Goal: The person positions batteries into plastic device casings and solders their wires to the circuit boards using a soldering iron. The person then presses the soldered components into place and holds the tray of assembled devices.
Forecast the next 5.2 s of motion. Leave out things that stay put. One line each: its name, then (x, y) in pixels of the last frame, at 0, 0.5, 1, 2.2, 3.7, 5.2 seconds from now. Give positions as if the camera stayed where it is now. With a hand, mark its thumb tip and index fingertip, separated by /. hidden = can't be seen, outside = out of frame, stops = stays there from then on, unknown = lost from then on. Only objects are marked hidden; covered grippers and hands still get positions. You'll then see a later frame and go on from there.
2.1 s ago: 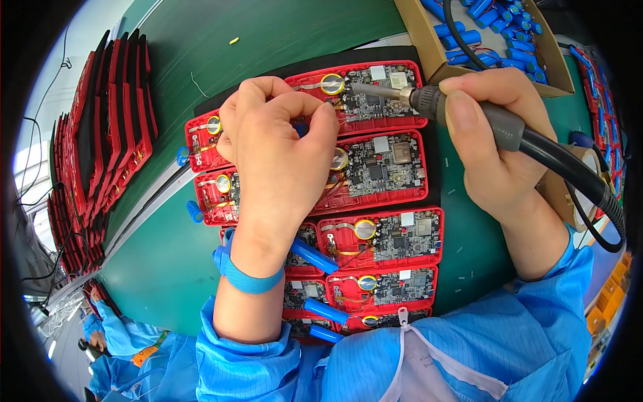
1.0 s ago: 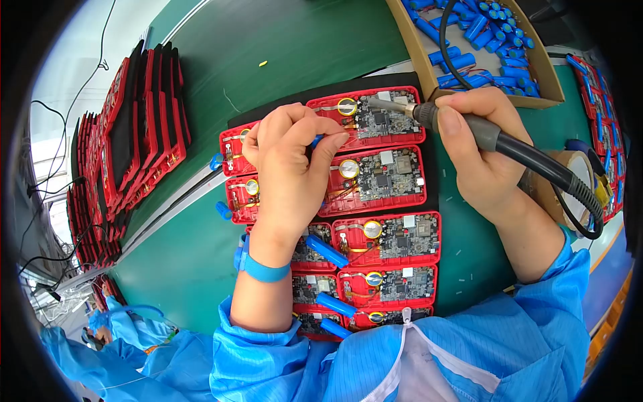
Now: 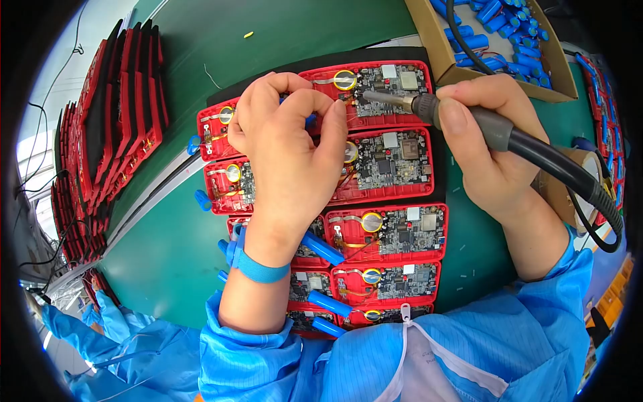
soldering iron with grey and black handle: (494, 130) (489, 130) (490, 130) (565, 274) hidden hidden
black foam tray of red device casings: (330, 199) (330, 199) (330, 199) (330, 199) (330, 199) (364, 197)
blue cylindrical battery: (309, 120) (309, 120) (309, 119) (305, 119) (246, 187) (218, 193)
left hand: (337, 111)/(331, 116) (336, 110)/(330, 115) (338, 111)/(330, 116) (341, 110)/(330, 113) (250, 354)/(239, 331) (284, 357)/(316, 318)
right hand: (449, 108)/(447, 97) (445, 109)/(443, 98) (445, 108)/(445, 96) (503, 218)/(532, 215) (613, 229)/(613, 217) (423, 333)/(411, 297)

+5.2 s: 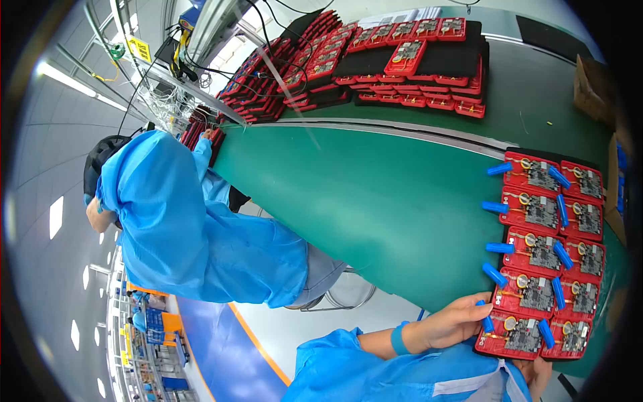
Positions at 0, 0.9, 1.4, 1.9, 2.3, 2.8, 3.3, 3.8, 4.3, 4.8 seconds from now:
black foam tray of red device casings: (551, 256) (554, 253) (553, 251) (555, 248) (554, 243) (549, 256) (554, 241) (555, 225) (556, 221) (557, 231)
blue cylindrical battery: (559, 177) (563, 172) (569, 186) (567, 191) (563, 189) (568, 186) (562, 182) (559, 175) (559, 176) (561, 181)
left hand: (488, 305)/(511, 296) (487, 296)/(514, 285) (483, 305)/(513, 286) (489, 299)/(519, 294) (494, 244)/(526, 249) (498, 190)/(526, 193) (501, 193)/(527, 190) (505, 197)/(529, 189) stops
right hand: (542, 355)/(546, 328) (551, 340)/(548, 306) (544, 366)/(546, 326) (545, 359)/(548, 328) (543, 362)/(548, 330) (538, 365)/(548, 337) (541, 353)/(545, 328) (546, 326)/(545, 306) (540, 336)/(540, 312) (537, 343)/(534, 324)

